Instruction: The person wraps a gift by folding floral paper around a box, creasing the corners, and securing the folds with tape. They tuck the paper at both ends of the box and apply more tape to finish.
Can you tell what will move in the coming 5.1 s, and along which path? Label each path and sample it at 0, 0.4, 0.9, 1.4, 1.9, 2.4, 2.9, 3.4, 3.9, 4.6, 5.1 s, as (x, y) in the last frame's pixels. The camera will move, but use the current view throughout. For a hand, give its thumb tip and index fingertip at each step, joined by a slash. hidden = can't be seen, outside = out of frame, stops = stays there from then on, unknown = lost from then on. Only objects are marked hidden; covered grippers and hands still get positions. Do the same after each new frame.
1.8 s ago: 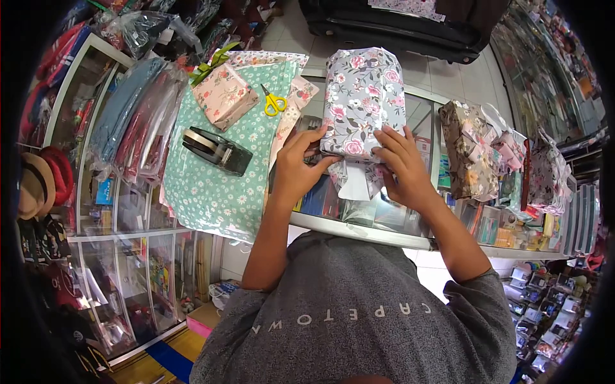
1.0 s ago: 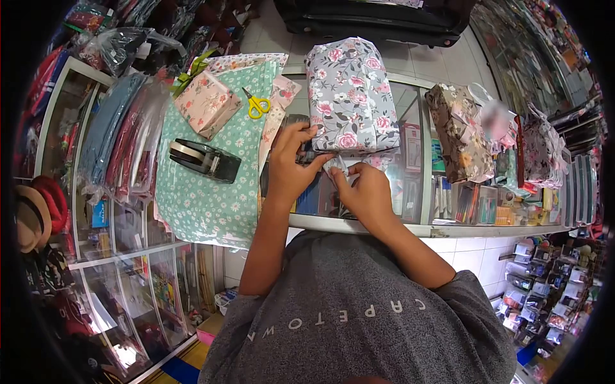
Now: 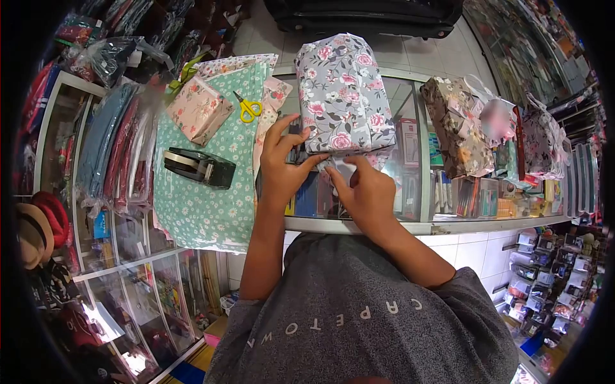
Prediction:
box wrapped in grey floral paper: (344, 96) (343, 97) (345, 95) (346, 94) (347, 94) (344, 92) (343, 96) (345, 106) (342, 109) (343, 99) (345, 101)
left hand: (321, 154)/(306, 133) (319, 156)/(308, 136) (312, 157)/(314, 133) (313, 156)/(316, 141) (316, 157)/(316, 139) (315, 161)/(318, 138) (313, 160)/(316, 138) (316, 154)/(316, 139) (316, 153)/(312, 140) (317, 172)/(320, 162) (324, 177)/(322, 164)
right hand: (331, 171)/(344, 171) (330, 154)/(327, 120) (335, 143)/(331, 125) (334, 149)/(328, 121) (332, 156)/(329, 123) (332, 155)/(326, 122) (333, 155)/(325, 124) (332, 151)/(330, 127) (382, 151)/(377, 124) (381, 156)/(376, 152) (377, 183)/(378, 158)

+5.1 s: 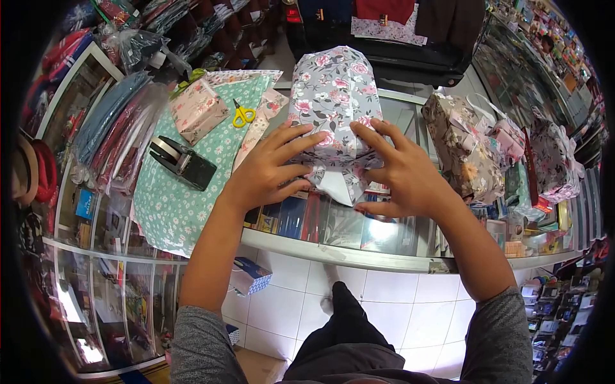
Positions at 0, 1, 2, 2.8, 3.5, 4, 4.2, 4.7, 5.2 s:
left hand: (305, 190)/(304, 174) (306, 169)/(300, 164) (307, 161)/(306, 156) (311, 167)/(311, 150) (310, 174)/(300, 160) (309, 173)/(308, 165) (307, 168)/(306, 161) stops
right hand: (366, 203)/(370, 175) (368, 168)/(372, 165) (361, 166)/(362, 157) (362, 164)/(362, 155) stops

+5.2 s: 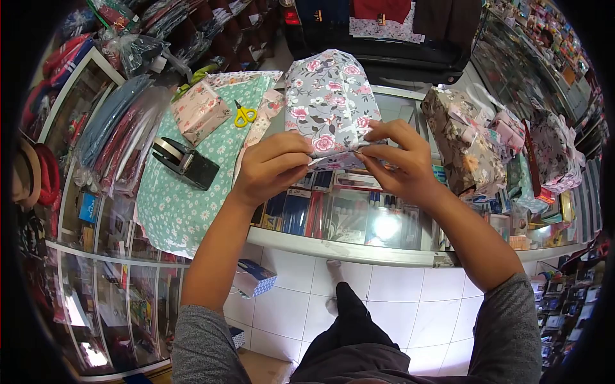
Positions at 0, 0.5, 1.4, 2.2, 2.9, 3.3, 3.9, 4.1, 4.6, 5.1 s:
left hand: (306, 163)/(305, 158) (307, 165)/(306, 158) (309, 162)/(308, 156) (306, 159)/(316, 148) (308, 163)/(306, 156) (310, 164)/(310, 158) stops

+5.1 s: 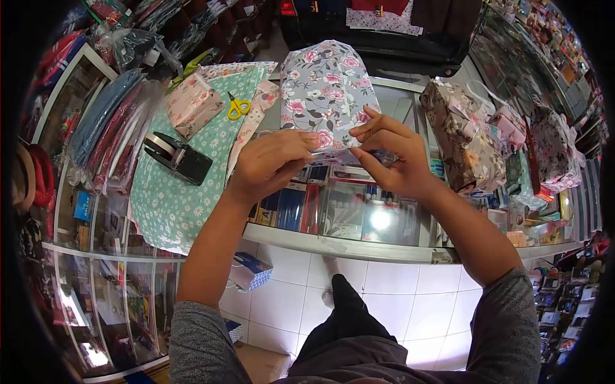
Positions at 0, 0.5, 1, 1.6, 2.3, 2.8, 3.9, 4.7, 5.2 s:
left hand: (308, 158)/(308, 155) (307, 153)/(307, 147) (307, 150)/(298, 135) (308, 148)/(311, 139) (307, 154)/(309, 149) (307, 156)/(308, 148) (306, 156)/(308, 148) (315, 154)/(320, 144) (313, 151)/(325, 141)
right hand: (356, 153)/(365, 152) (355, 148)/(365, 149) (357, 146)/(363, 140) (360, 143)/(353, 131) (356, 160)/(370, 140) (355, 165)/(362, 140) (361, 158)/(358, 149) stops

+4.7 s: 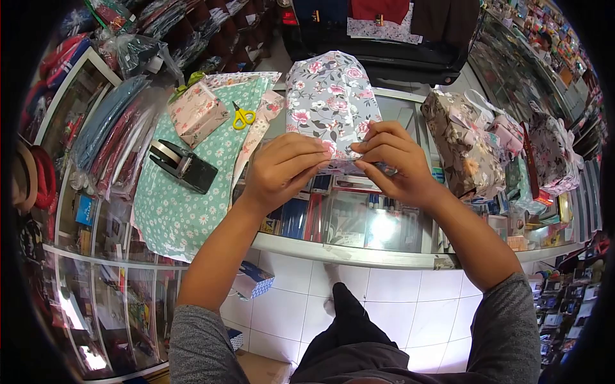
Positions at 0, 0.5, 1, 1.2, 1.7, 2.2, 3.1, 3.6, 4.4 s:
box wrapped in grey floral paper: (332, 106) (332, 106) (336, 100) (338, 95) (335, 92) (331, 93) (331, 91) (329, 94) (325, 92)
left hand: (320, 164)/(325, 155) (318, 162)/(330, 152) (329, 178)/(341, 152) (342, 185)/(354, 156) (348, 165)/(355, 150) (347, 173)/(354, 153) (341, 163)/(352, 150) (315, 163)/(323, 142) (306, 159)/(315, 143)
right hand: (358, 167)/(363, 161) (359, 161)/(364, 160) (360, 165)/(365, 158) (360, 166)/(361, 153) (361, 169)/(363, 155) (363, 173)/(363, 159) (364, 156)/(373, 130) (357, 157)/(361, 143) (355, 158)/(358, 148)

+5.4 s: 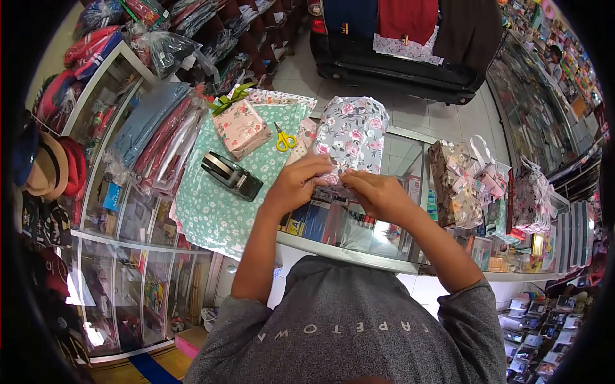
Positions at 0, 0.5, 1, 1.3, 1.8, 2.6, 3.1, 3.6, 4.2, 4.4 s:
box wrapped in grey floral paper: (350, 140) (348, 143) (349, 148) (348, 149) (350, 148) (357, 148) (363, 153) (349, 185) (319, 209) (309, 219)
left hand: (326, 185)/(328, 172) (322, 186)/(316, 186) (332, 197)/(316, 183) (336, 198)/(315, 180) (342, 196)/(316, 177) (337, 193)/(318, 172) (339, 192)/(321, 174) (319, 229)/(295, 214) (280, 243)/(267, 229) (265, 250)/(255, 232)
right hand: (356, 193)/(344, 178) (350, 191)/(343, 176) (344, 198)/(342, 181) (344, 197)/(343, 180) (354, 192)/(345, 168) (369, 197)/(330, 144) (364, 198)/(307, 151) (337, 236)/(280, 190) (305, 264)/(260, 207) (287, 271)/(254, 210)

